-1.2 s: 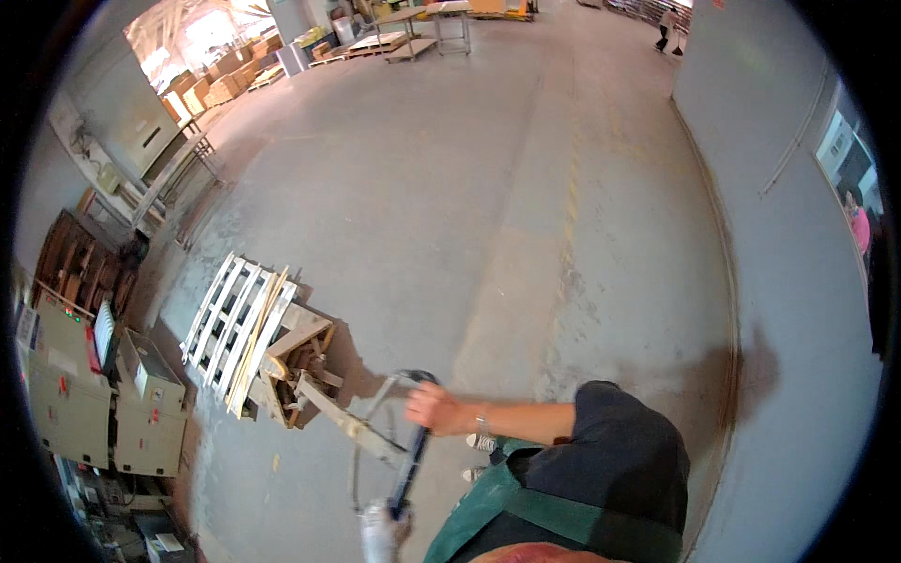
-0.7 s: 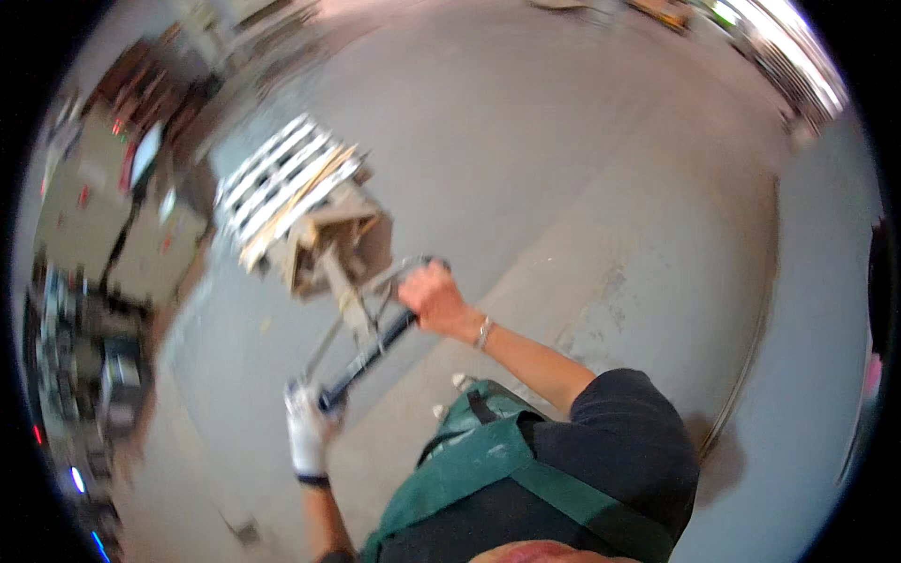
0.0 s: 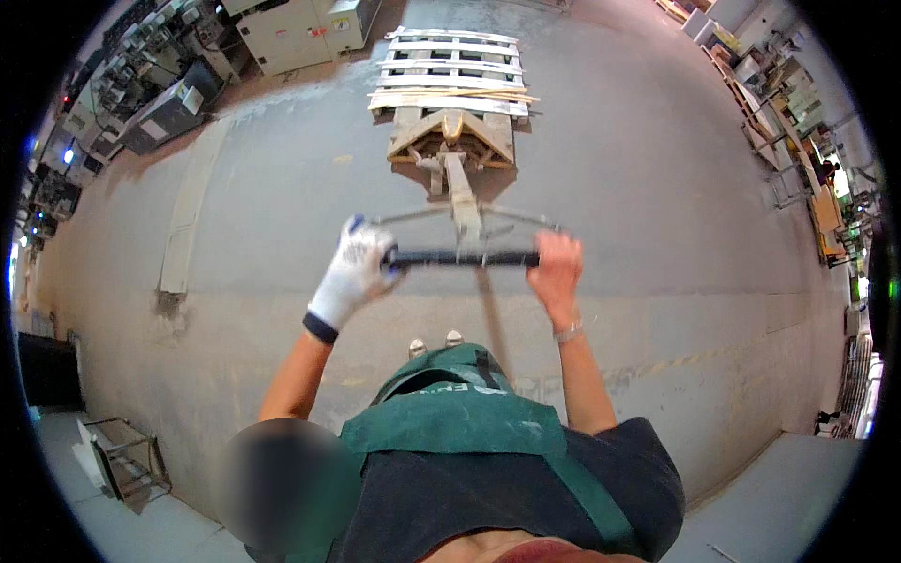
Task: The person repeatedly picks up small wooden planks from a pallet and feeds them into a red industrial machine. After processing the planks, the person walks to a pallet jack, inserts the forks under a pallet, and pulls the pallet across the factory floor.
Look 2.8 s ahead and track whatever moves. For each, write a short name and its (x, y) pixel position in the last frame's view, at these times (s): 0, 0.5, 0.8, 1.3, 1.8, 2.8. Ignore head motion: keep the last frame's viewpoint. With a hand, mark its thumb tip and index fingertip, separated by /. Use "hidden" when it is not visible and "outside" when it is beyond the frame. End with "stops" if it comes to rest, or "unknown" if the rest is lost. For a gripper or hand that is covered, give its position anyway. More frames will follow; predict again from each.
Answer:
yellow pallet jack: (453, 152) (460, 152) (443, 159) (346, 197) (259, 172) (184, 152)
white wooden pallet with thin wood strips: (450, 70) (468, 60) (441, 59) (320, 95) (236, 98) (189, 112)
left hand: (401, 266)/(395, 242) (404, 367)/(394, 354) (393, 243)/(383, 218) (338, 291)/(324, 274) (275, 279)/(274, 247) (62, 143)/(70, 127)
right hand: (538, 257)/(539, 248) (505, 360)/(505, 349) (515, 235)/(518, 228) (465, 316)/(490, 291) (295, 279)/(305, 245) (182, 136)/(186, 144)

